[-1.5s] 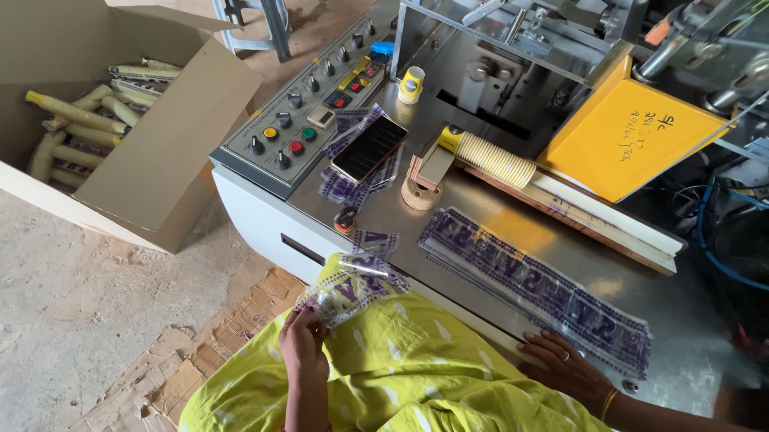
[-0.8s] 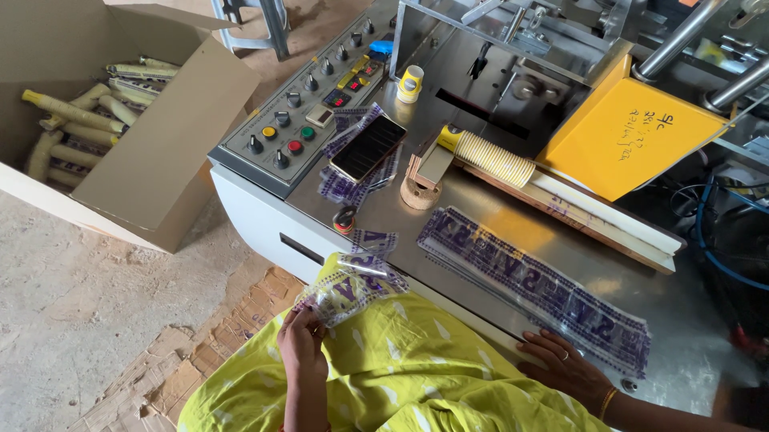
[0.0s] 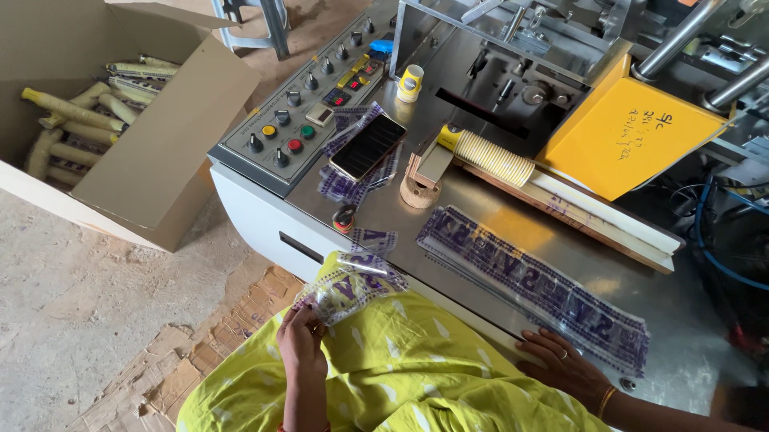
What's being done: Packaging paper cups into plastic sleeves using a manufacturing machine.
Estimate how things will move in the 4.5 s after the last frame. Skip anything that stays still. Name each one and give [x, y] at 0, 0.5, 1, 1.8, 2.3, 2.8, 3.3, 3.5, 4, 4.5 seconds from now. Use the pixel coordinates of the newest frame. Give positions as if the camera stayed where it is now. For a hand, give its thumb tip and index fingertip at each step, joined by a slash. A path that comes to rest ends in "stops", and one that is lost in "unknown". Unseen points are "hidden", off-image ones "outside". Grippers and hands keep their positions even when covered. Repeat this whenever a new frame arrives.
right hand: [544, 368]/[514, 358] [535, 372]/[517, 361] [528, 372]/[514, 360] [528, 372]/[512, 362] [530, 374]/[511, 363] [530, 371]/[511, 361] [529, 373]/[511, 362] [528, 377]/[513, 365] stops

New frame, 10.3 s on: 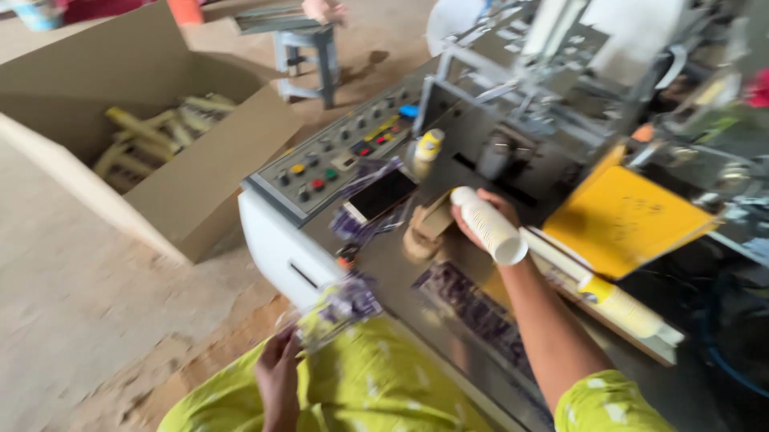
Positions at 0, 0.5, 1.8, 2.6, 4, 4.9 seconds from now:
clear plastic sleeve with purple print: [336, 310] [345, 298] [388, 265] [404, 355] [433, 335] [421, 374]
long stack of yellow paper cups: [488, 224] [376, 384] [401, 378] [408, 361] [438, 341] [424, 377]
left hand: [295, 338]/[294, 331] [351, 334]/[347, 304] [385, 351]/[384, 333] outside [348, 389]/[347, 378] [345, 349]/[354, 334]
right hand: [487, 189]/[463, 195] [370, 346]/[343, 290] [431, 331]/[422, 311] [461, 412]/[470, 381] [371, 242]/[385, 221] [390, 323]/[388, 313]

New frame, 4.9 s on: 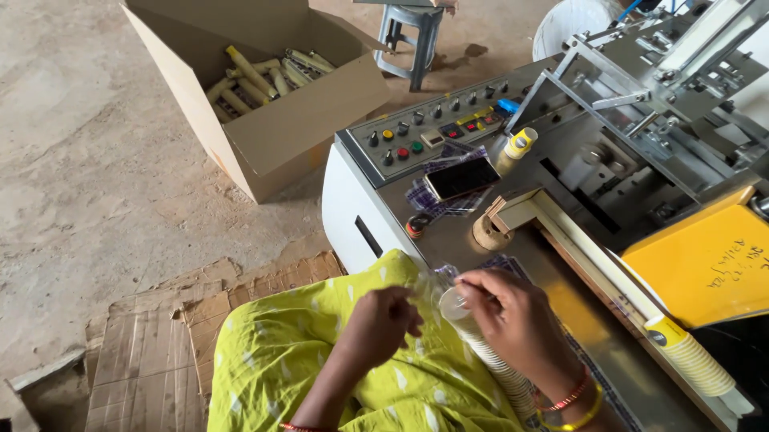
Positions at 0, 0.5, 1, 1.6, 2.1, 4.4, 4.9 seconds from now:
clear plastic sleeve with purple print: [483, 344] [509, 362] [517, 379] [507, 384] [506, 386] [370, 34] hidden
long stack of yellow paper cups: [485, 348] [510, 367] [518, 385] [507, 386] [509, 391] [370, 34] hidden
left hand: [408, 306]/[416, 296] [457, 356]/[474, 357] [488, 351]/[508, 342] [476, 347]/[479, 322] [465, 351]/[472, 357] [360, 286]/[350, 281] [367, 282]/[369, 280]
right hand: [465, 290]/[462, 282] [542, 299]/[540, 290] [528, 337]/[516, 315] [485, 324]/[472, 322] [486, 338]/[493, 333] [494, 69]/[489, 43] unknown

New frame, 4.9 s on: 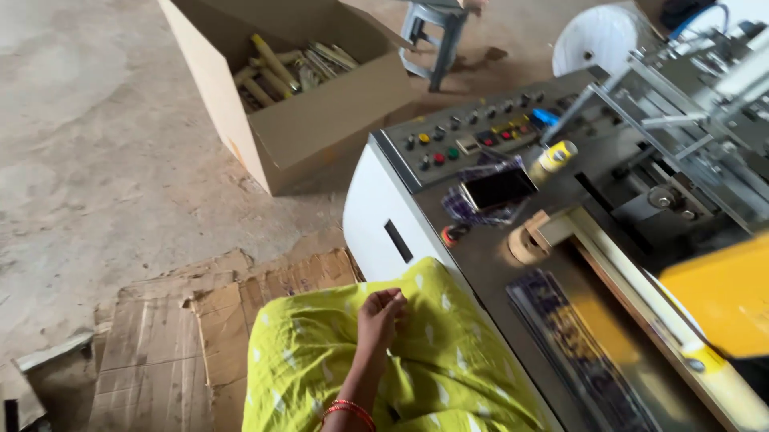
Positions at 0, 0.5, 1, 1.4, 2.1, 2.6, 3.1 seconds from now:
short stack of yellow paper cups: [725, 386] [725, 386] [760, 405] [715, 360] [609, 248] stops
clear plastic sleeve with purple print: hidden hidden hidden hidden [613, 401] [570, 369] [525, 357]
left hand: [399, 294]/[399, 292] [402, 299]/[403, 296] [409, 310]/[404, 298] [411, 316]/[406, 301] [412, 309]/[412, 300] [451, 323]/[453, 339] [455, 348]/[436, 361]

